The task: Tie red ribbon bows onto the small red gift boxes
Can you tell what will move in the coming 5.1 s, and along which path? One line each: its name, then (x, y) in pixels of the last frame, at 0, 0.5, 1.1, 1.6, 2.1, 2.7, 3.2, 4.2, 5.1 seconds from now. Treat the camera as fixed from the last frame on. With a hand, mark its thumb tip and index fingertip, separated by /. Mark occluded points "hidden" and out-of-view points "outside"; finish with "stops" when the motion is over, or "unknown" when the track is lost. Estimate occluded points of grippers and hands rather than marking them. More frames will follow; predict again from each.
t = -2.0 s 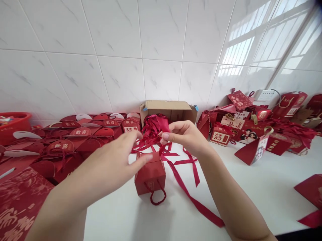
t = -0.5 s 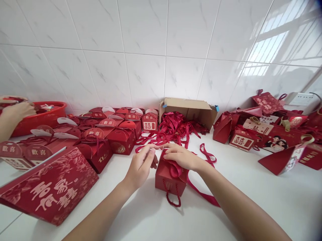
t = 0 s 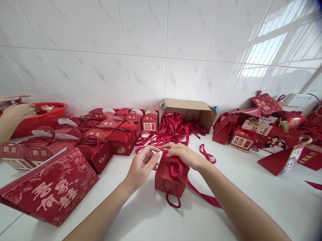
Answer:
red satin ribbon: (181, 171) (181, 173) (177, 173) (176, 157) (182, 158) (177, 158) (187, 163) (192, 167) (177, 151)
left hand: (159, 153)/(159, 154) (157, 152)/(158, 151) (158, 154)/(158, 160) (126, 165)/(125, 167) (151, 175)/(157, 164) (136, 156)/(141, 157) (156, 127)/(158, 123) (171, 113)/(173, 113) (173, 130)/(175, 125)
right hand: (168, 154)/(165, 160) (165, 155)/(168, 165) (161, 160)/(164, 171) (194, 154)/(190, 161) (200, 163)/(193, 167) (204, 160)/(205, 161) (212, 131)/(204, 131) (209, 113)/(199, 120) (188, 138)/(177, 141)

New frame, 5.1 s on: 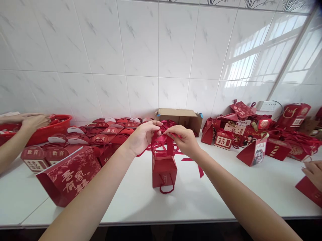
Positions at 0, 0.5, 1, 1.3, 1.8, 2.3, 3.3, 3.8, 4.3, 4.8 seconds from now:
red satin ribbon: (163, 141) (164, 139) (165, 160) (165, 160) (166, 160) (166, 160) (164, 155) (163, 152) (171, 148) (165, 153)
left hand: (160, 127)/(161, 124) (149, 132)/(149, 127) (143, 162)/(141, 161) (160, 159)/(159, 155) (163, 161)/(155, 158) (161, 162)/(150, 162) (159, 152)/(158, 149) (165, 148)/(156, 156) (168, 147)/(165, 146) (167, 155)/(161, 155)
right hand: (170, 132)/(163, 135) (185, 135)/(181, 133) (192, 157)/(190, 152) (166, 167)/(164, 151) (171, 157)/(175, 154) (177, 155)/(186, 163) (168, 153)/(167, 156) (166, 156)/(167, 158) (165, 153)/(173, 160) (167, 152)/(170, 152)

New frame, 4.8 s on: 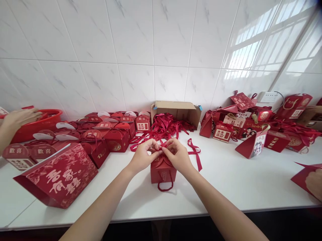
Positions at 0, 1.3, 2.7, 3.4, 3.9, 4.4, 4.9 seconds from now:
red satin ribbon: (162, 149) (164, 155) (159, 160) (162, 156) (162, 158) (161, 166) (162, 165)
left hand: (163, 151)/(157, 151) (161, 153)/(162, 153) (160, 149)/(161, 156) (168, 151)/(152, 154) (166, 156)/(149, 154) (157, 154)/(151, 156) (149, 148)/(149, 148)
right hand: (164, 148)/(166, 147) (171, 155)/(165, 153) (170, 156)/(159, 161) (173, 148)/(168, 150) (176, 149)/(173, 153) (170, 141)/(167, 139) (160, 121)/(160, 120)

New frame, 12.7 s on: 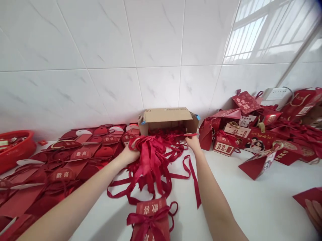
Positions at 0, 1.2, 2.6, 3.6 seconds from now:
bunch of red ribbons: (150, 157) (162, 136) (159, 138) (156, 145)
slim gold-colored tool: hidden (200, 138) (190, 140) (172, 132)
left hand: (145, 143)/(145, 140) (162, 151)/(165, 146) (159, 152)/(159, 145) (150, 140)/(154, 142)
right hand: (183, 136)/(184, 137) (196, 142)/(205, 147) (188, 145)/(198, 148) (169, 136)/(167, 140)

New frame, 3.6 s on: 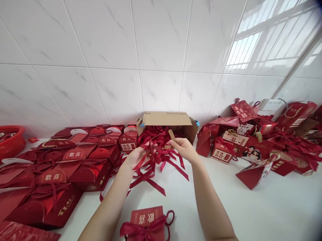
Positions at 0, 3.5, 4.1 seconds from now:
slim gold-colored tool: (173, 137) (193, 149) (150, 189)
left hand: (150, 144)/(154, 146) outside outside
right hand: (170, 141)/(167, 145) (189, 148)/(190, 147) (152, 187)/(146, 204)

